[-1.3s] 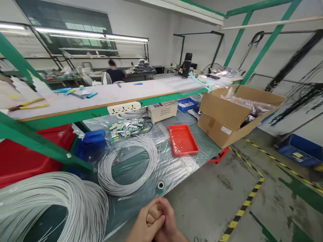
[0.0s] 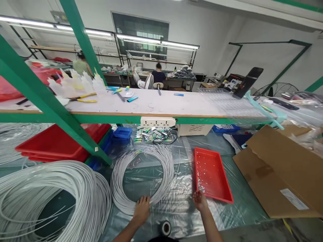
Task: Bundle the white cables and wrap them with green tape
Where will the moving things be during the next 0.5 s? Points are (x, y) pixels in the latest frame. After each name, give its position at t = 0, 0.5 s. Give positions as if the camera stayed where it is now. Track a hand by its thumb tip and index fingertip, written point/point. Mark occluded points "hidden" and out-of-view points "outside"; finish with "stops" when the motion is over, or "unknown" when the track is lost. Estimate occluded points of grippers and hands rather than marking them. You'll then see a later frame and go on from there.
small white cable coil: (143, 179) (144, 172)
left hand: (149, 212)/(152, 198) (147, 202)/(150, 195)

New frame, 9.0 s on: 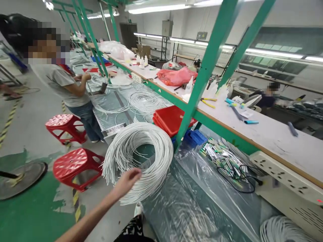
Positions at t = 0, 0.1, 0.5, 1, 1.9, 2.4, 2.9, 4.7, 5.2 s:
white cable bundle: hidden hidden (136, 156) (138, 159) (199, 199) (195, 208) (192, 215) (194, 212) hidden
white cable bundle: hidden hidden hidden hidden hidden hidden hidden (169, 175) (193, 209)
left hand: (142, 173)/(143, 173) (134, 153)/(134, 149) (148, 130)/(150, 124) (136, 135)/(142, 129) (200, 173)/(200, 168) (177, 178)/(173, 168) (180, 182)/(177, 177) (134, 146)/(133, 139) (185, 177)/(186, 175)

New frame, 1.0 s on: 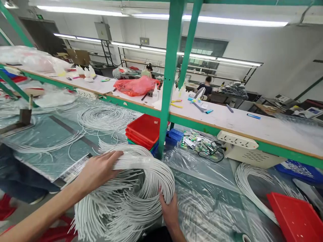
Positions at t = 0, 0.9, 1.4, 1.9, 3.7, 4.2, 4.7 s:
white cable bundle: (132, 192) (199, 191) (199, 201) (199, 208) (207, 207) hidden hidden
white cable bundle: hidden hidden hidden hidden (172, 189) (199, 203) (198, 204)
left hand: (118, 166)/(123, 155) (191, 167)/(189, 163) (174, 183)/(167, 177) (179, 187)/(173, 183) (120, 180)/(114, 172) (181, 179)/(181, 177) (182, 176)/(179, 171)
right hand: (162, 191)/(169, 183) (228, 195)/(221, 195) (220, 205)/(222, 205) (220, 205)/(220, 205) (216, 190)/(211, 173) unknown

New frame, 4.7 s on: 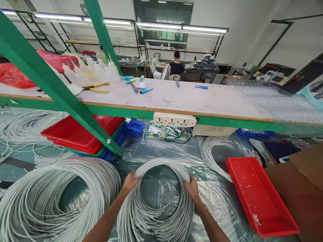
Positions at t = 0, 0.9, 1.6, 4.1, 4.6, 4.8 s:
white cable bundle: (157, 200) (156, 205) (139, 206) hidden hidden hidden
left hand: (139, 177)/(138, 171) (132, 190)/(128, 181) outside (144, 174)/(144, 165) (136, 175)/(139, 161) (135, 180)/(132, 169)

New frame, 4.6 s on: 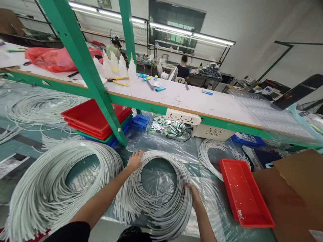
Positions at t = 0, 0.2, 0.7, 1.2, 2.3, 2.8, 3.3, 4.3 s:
white cable bundle: (156, 192) (155, 192) (152, 195) (141, 195) (141, 195) (141, 195) hidden hidden
white cable bundle: hidden hidden hidden hidden outside (142, 191) (154, 188) (154, 196)
left hand: (139, 163)/(143, 151) (138, 167)/(136, 157) (132, 173)/(129, 166) (51, 217)/(57, 213) unknown
right hand: (185, 184)/(186, 185) (182, 185)/(186, 185) (181, 187)/(187, 178) (115, 179)/(117, 171) outside (160, 189)/(163, 179) (173, 164)/(178, 163) (175, 166)/(180, 163)

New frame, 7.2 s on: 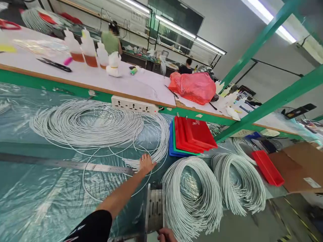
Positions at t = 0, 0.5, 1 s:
left hand: (154, 164)/(150, 157) (144, 159)/(145, 157) (151, 152)/(153, 152)

